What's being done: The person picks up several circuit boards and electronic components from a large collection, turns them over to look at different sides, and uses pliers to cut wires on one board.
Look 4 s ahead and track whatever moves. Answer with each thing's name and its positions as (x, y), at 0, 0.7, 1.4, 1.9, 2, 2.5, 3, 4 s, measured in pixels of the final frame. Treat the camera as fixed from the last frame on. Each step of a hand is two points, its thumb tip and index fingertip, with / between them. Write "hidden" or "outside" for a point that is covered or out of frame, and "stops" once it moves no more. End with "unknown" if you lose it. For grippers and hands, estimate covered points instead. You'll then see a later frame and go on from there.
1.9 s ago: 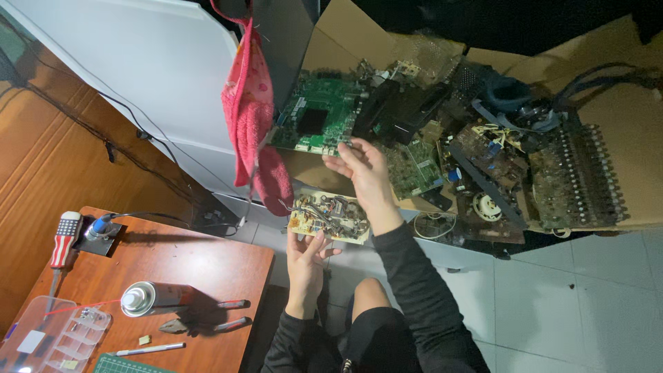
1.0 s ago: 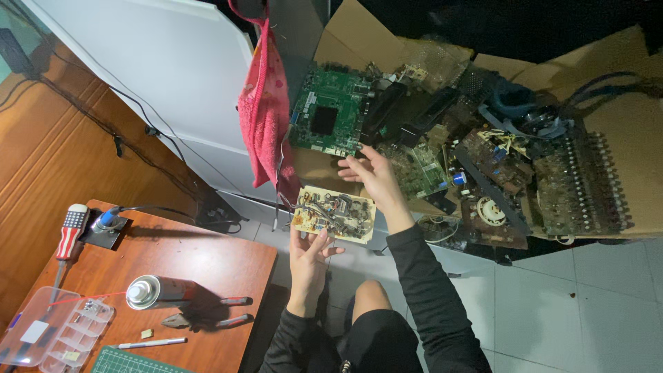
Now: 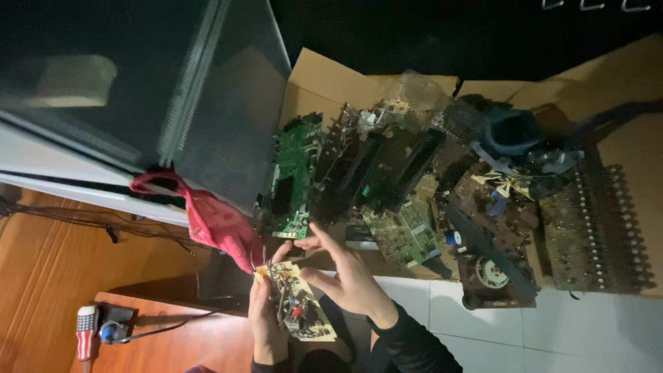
cream circuit board with wires: (297, 301) (291, 272) (295, 267) stops
large green circuit board with black heatsink: (290, 176) (292, 158) (305, 158) stops
long black plastic speaker: (416, 166) (416, 166) (440, 155) (508, 156) (510, 154) (616, 94) (643, 109) (383, 101)
left hand: (265, 277)/(287, 245) (264, 245)/(272, 234) (268, 238)/(279, 224) (271, 238)/(283, 225) (271, 239)/(289, 224) (271, 241)/(284, 224) (271, 239)/(290, 224) (268, 241)/(283, 226)
right hand: (303, 273)/(309, 221) (315, 239)/(308, 207) (431, 192)/(435, 171) (531, 180)/(538, 176) (537, 177)/(543, 177) (630, 136)/(645, 136) (656, 160)/outside (411, 106)/(418, 95)

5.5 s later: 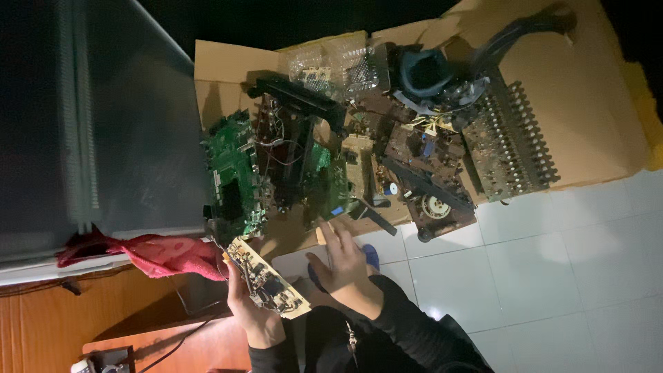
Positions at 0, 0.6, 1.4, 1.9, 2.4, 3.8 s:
cream circuit board with wires: (266, 279) (267, 279) (277, 276) (277, 277) (276, 278) (281, 274)
long black plastic speaker: (300, 102) (300, 102) (300, 102) (288, 99) (283, 113) (283, 113)
small green circuit board: (328, 190) (307, 194) stops
perforated metal cover: (364, 68) (364, 68) (364, 68) (364, 68) (364, 68) (380, 11)
left hand: (231, 263)/(251, 239) (231, 263)/(244, 243) (243, 262)/(257, 239) (242, 260)/(258, 234) (240, 260)/(253, 238) (246, 256)/(255, 240)
right hand: (308, 252)/(320, 221) (295, 235)/(300, 227) (318, 252)/(312, 243) (321, 135)/(335, 119) (343, 128)/(347, 128) (350, 88)/(374, 55)

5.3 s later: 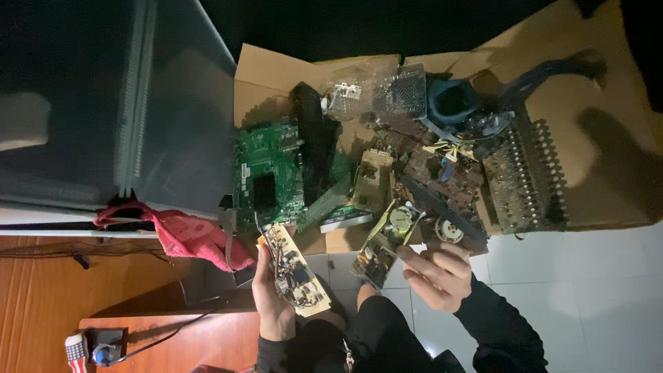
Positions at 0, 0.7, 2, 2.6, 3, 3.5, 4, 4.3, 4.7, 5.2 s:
cream circuit board with wires: (294, 270) (319, 285) outside outside outside outside outside outside outside outside
small circuit board with yellow tape and white wheel: (387, 242) (380, 255) outside outside outside outside outside (392, 363) (405, 357) (413, 355)
left hand: (263, 247)/(282, 228) (291, 256)/(313, 246) (343, 372)/(378, 370) outside outside outside outside outside outside outside/(379, 364)
right hand: (420, 257)/(411, 270) (408, 274)/(409, 285) outside outside outside outside outside outside/(415, 350) outside/(413, 349) outside/(417, 352)

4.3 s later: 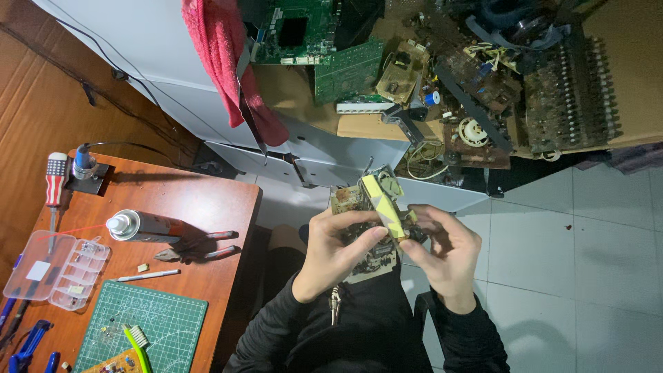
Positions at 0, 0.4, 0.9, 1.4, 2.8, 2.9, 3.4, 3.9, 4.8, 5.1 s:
cream circuit board with wires: (363, 236) (362, 237) (359, 234) (362, 246) (364, 253) (366, 254) (366, 258) (363, 261) (369, 257) (368, 253)
small circuit board with yellow tape and white wheel: (388, 207) (404, 208) (412, 213) (389, 219) (381, 219) (382, 218) (381, 224) (375, 223) (385, 225) (389, 222)
left hand: (385, 231)/(384, 222) (377, 231)/(380, 218) (370, 226)/(372, 209) (371, 229)/(371, 226) (363, 231)/(363, 228) (364, 231)/(366, 226) (367, 240)/(362, 232) (363, 230)/(361, 226) (376, 243)/(366, 232) (382, 244)/(369, 234)
right hand: (399, 242)/(416, 210) (428, 239)/(414, 210) (447, 239)/(416, 218) (405, 245)/(424, 229) (412, 244)/(426, 225) (414, 241)/(424, 224) (418, 243)/(422, 227) (404, 253)/(422, 225) (417, 246)/(434, 223) (421, 240)/(433, 220)

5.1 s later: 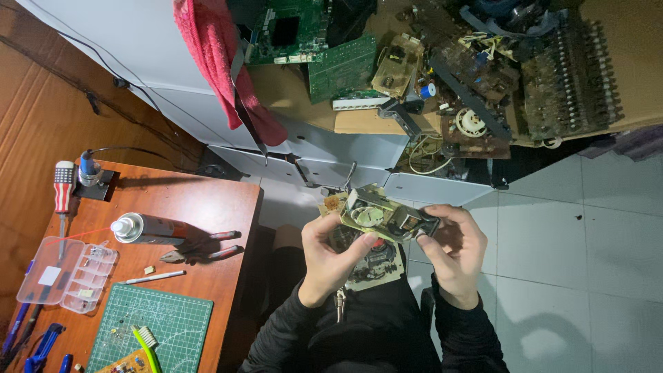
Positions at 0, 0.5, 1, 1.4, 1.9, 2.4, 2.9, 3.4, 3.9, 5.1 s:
cream circuit board with wires: (367, 247) (366, 243) (365, 242) (366, 240) (375, 241) (379, 201) (383, 171) (384, 161) (377, 170) (292, 236)
small circuit board with yellow tape and white wheel: (387, 216) (390, 212) (389, 212) (393, 214) (400, 207) (405, 93) (398, 93) (405, 79) (428, 65) (419, 75)
left hand: (380, 237)/(367, 228) (382, 228)/(373, 229) (378, 228)/(372, 229) (378, 232)/(370, 235) (378, 223)/(375, 224) (379, 178)/(384, 176) (383, 150)/(387, 143) (380, 146)/(381, 131) (377, 164)/(357, 126) (283, 244)/(229, 189)
right hand: (421, 233)/(432, 212) (425, 222)/(421, 202) (422, 221)/(418, 203) (424, 225)/(426, 205) (427, 218)/(430, 201) (416, 110)/(427, 95) (404, 108)/(413, 99) (419, 98)/(429, 90) (432, 93)/(447, 82) (342, 254)/(343, 249)

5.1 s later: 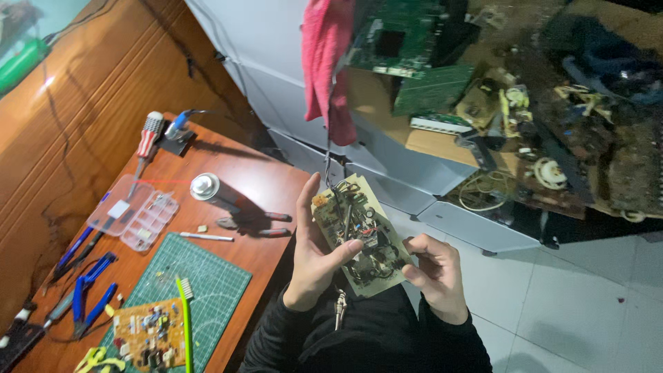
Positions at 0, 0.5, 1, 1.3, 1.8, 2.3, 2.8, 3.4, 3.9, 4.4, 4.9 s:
cream circuit board with wires: (362, 235) (327, 234) (320, 245) (292, 264) (264, 256) (245, 271) (236, 276) (235, 275) (214, 272) (209, 293) (220, 319)
left hand: (360, 240)/(317, 176) (318, 231)/(283, 184) (256, 277)/(230, 264) (242, 293)/(224, 285) (245, 303)/(236, 297) (242, 303)/(237, 302) (244, 301)/(238, 300) (240, 309)/(239, 307) (241, 308)/(244, 319) (216, 326)/(225, 334) outside/(194, 320)
right hand: (404, 266)/(401, 261) (373, 246)/(373, 251) (374, 253)/(373, 256) (340, 269)/(334, 276) (307, 262)/(302, 266) (285, 276)/(288, 277) (275, 281)/(277, 280) (270, 285)/(270, 284) (248, 283)/(248, 279) (243, 305)/(244, 301) (259, 312)/(258, 307)

